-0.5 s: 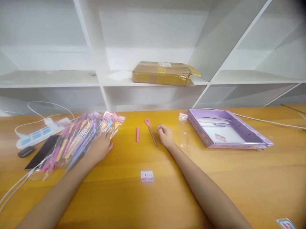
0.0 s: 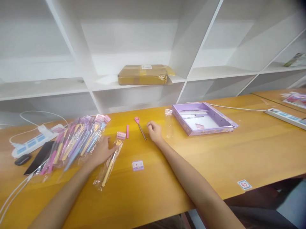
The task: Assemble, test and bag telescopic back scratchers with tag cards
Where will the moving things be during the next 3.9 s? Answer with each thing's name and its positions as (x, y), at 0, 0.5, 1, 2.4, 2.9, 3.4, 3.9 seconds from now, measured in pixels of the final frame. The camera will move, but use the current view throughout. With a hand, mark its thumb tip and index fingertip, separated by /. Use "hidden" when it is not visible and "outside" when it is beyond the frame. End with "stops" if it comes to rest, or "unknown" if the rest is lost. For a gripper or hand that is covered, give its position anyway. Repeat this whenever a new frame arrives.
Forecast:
yellow telescopic back scratcher: (111, 164) (110, 178) (112, 184) (113, 184) (112, 184) (112, 178) (113, 187)
clear plastic bag: (109, 165) (108, 179) (110, 183) (112, 185) (111, 184) (112, 180) (112, 187)
pink tag card: (121, 135) (121, 142) (130, 150) (134, 153) (134, 154) (143, 149) hidden
left hand: (118, 145)/(111, 139) (124, 156)/(122, 154) (130, 166)/(130, 165) (131, 169)/(133, 170) (131, 169)/(134, 168) (128, 165)/(129, 164) (127, 165)/(130, 174)
right hand: (149, 126)/(147, 128) (140, 152)/(137, 152) (135, 153)/(135, 148) (142, 148)/(140, 146) (138, 150)/(137, 151) (145, 145)/(146, 149) (131, 155)/(132, 153)

